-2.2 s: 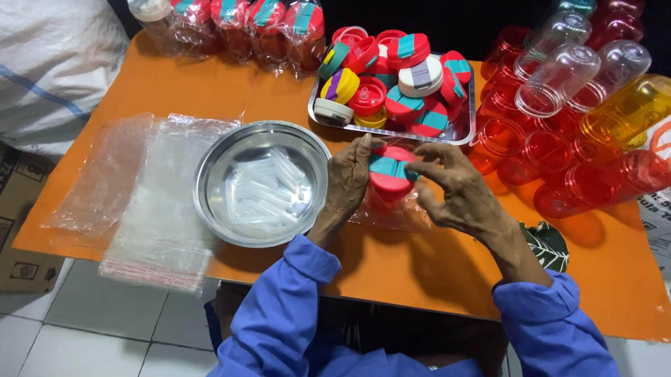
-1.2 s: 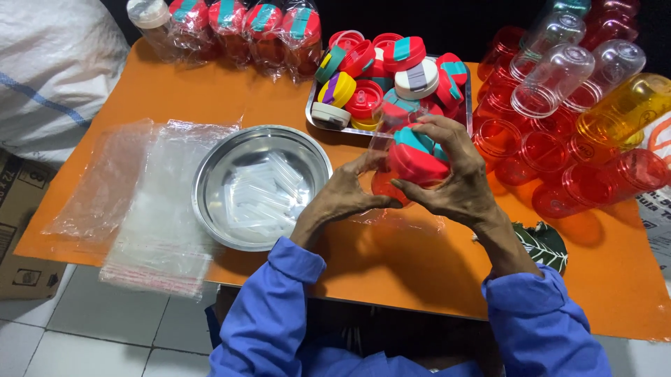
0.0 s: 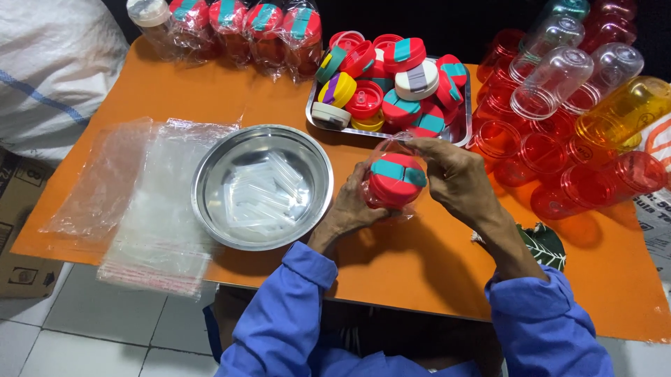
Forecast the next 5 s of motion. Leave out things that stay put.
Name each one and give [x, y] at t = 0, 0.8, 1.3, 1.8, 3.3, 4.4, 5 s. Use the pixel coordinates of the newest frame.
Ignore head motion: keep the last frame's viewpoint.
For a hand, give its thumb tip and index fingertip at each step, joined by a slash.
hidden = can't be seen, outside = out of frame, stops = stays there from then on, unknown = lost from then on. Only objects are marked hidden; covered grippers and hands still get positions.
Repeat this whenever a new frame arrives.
left hand: [409, 216]/[383, 157] [386, 175]/[382, 161] [366, 150]/[370, 151] [359, 158]/[356, 125] [370, 160]/[378, 162] [374, 175]/[370, 165] [368, 161]/[363, 158]
right hand: [430, 160]/[399, 141] [436, 141]/[427, 131] [407, 222]/[419, 151] [384, 207]/[397, 173] [419, 184]/[426, 174] [434, 165]/[435, 158] [439, 161]/[440, 156]

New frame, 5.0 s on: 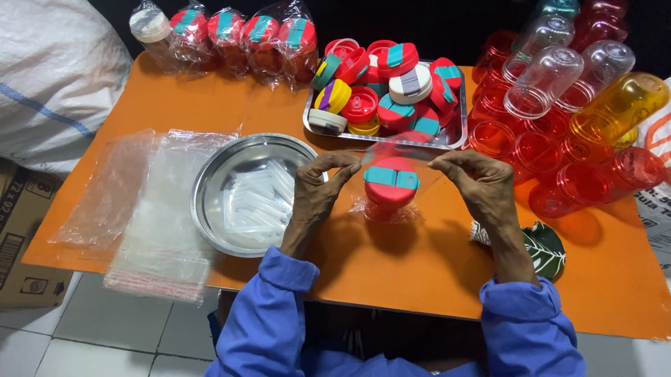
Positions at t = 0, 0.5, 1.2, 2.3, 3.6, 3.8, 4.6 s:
clear plastic bag: [392, 177] [397, 178] [396, 180] [396, 185] [396, 190] stops
left hand: [363, 165]/[358, 161] [369, 166]/[365, 163] [373, 168]/[369, 159] [355, 168]/[358, 166] [365, 175]/[358, 172] [365, 185]/[358, 175] [369, 206]/[365, 178]
right hand: [432, 162]/[433, 158] [444, 164]/[443, 159] [424, 175]/[428, 153] [442, 173]/[438, 161] [445, 180]/[441, 177] [442, 186]/[441, 178] [437, 206]/[438, 179]

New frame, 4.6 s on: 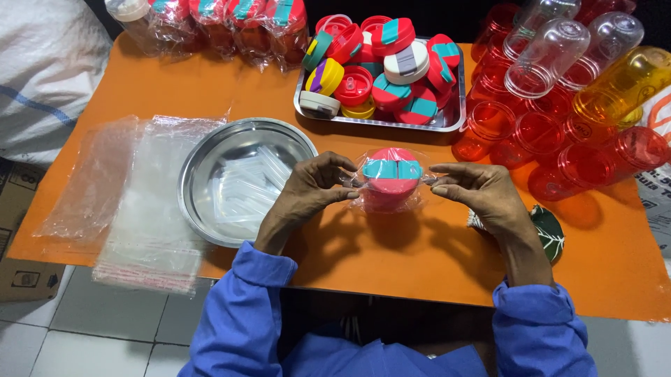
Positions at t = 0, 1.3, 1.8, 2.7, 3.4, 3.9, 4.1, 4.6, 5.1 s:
left hand: [363, 195]/[359, 165] [360, 183]/[363, 161] [360, 180]/[362, 162] [394, 198]/[386, 165] [390, 203]/[381, 147] [386, 202]/[381, 148] [386, 202]/[380, 147] [386, 205]/[381, 145] [388, 209]/[386, 141]
right hand: [434, 193]/[435, 165] [422, 177]/[424, 169] [419, 177]/[422, 176] [420, 178]/[425, 177] [419, 177]/[421, 175] [431, 205]/[438, 128] [388, 213]/[398, 130] [394, 205]/[390, 140] [393, 204]/[390, 141]

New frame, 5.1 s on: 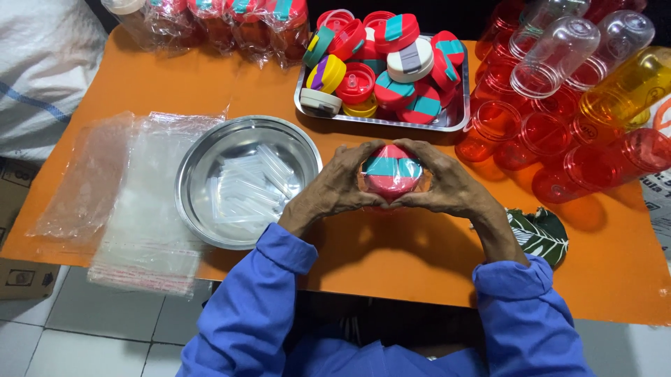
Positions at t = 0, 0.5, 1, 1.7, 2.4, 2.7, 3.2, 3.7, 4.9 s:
red bottle with red and teal lid: [391, 176] [390, 178] [392, 176] [393, 175] [393, 177] [392, 179] [393, 177] [394, 176] [290, 67]
clear plastic bag: [391, 180] [388, 181] [392, 181] [393, 179] [396, 180] [394, 181] [394, 180] [396, 179] [296, 71]
left hand: [391, 211]/[389, 141] [373, 218]/[372, 132] [392, 204]/[386, 145] [387, 205]/[382, 147] [387, 215]/[386, 135] [363, 211]/[367, 126] [393, 209]/[394, 142] [395, 206]/[395, 144] [312, 86]/[262, 35]
right hand: [395, 206]/[393, 142] [400, 214]/[395, 136] [397, 209]/[392, 142] [405, 204]/[400, 153] [409, 219]/[405, 139] [434, 218]/[425, 130] [405, 204]/[405, 141] [403, 202]/[406, 145] [389, 160]/[395, 120]

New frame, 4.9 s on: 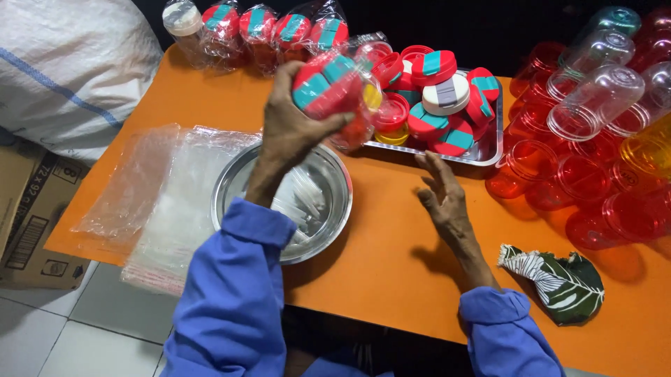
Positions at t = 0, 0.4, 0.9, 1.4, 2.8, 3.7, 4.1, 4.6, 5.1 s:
red bottle with red and teal lid: [333, 96] [279, 71] [290, 87] [304, 82] [312, 83] stops
clear plastic bag: [339, 101] [284, 73] [294, 87] [307, 85] [316, 87] [315, 90] [316, 91] [320, 83] [314, 91]
left hand: [352, 115]/[311, 66] [299, 78]/[253, 53] [306, 92]/[265, 71] [322, 85]/[284, 63] [342, 89]/[288, 57] [337, 95]/[291, 62] [318, 58]/[280, 61] [330, 71]/[320, 57] [422, 178]/[422, 177]
right hand: [421, 190]/[428, 151] [397, 199]/[406, 169] [393, 202]/[401, 169] [389, 204]/[399, 171] [390, 204]/[396, 173] [390, 204]/[397, 173] [390, 202]/[397, 173] [405, 186]/[401, 171] [430, 171]/[408, 167]

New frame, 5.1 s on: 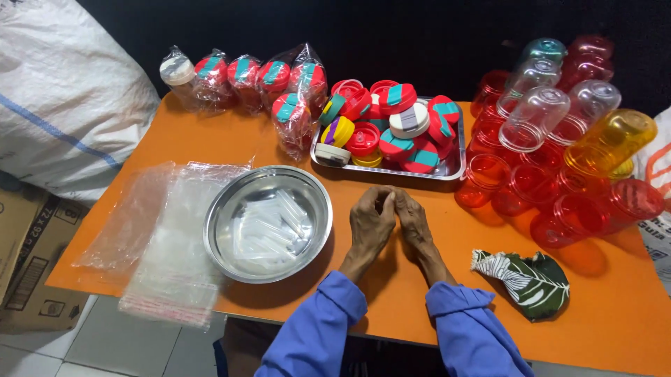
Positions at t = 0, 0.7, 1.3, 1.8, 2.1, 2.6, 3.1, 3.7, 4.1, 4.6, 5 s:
open translucent red bottle: [568, 221] [568, 221] [568, 221] [568, 221] [568, 221] [569, 222] [566, 228] [534, 247] [457, 235] [381, 224] [382, 224]
green and white leaf-print cloth: [526, 281] [526, 281] [526, 281] [526, 281] [526, 281] [526, 281] [526, 281] [526, 281] [526, 281] [504, 268] [515, 270]
left hand: [393, 195]/[393, 194] [387, 212]/[389, 207] [394, 217]/[394, 210] [417, 228]/[410, 210] [456, 237]/[456, 219] [516, 257]/[527, 236] [514, 262]/[515, 242] [487, 234]/[499, 218] [428, 204]/[454, 213] [358, 200]/[382, 203] [357, 197]/[382, 200]
right hand: [398, 188]/[381, 187] [389, 195]/[387, 189] [401, 209]/[396, 199] [453, 223]/[457, 213] [552, 226]/[639, 227] [532, 224]/[624, 220] [535, 230]/[597, 219] [502, 242]/[572, 231] [431, 244]/[484, 217] [481, 273]/[520, 249] [509, 293]/[510, 271]

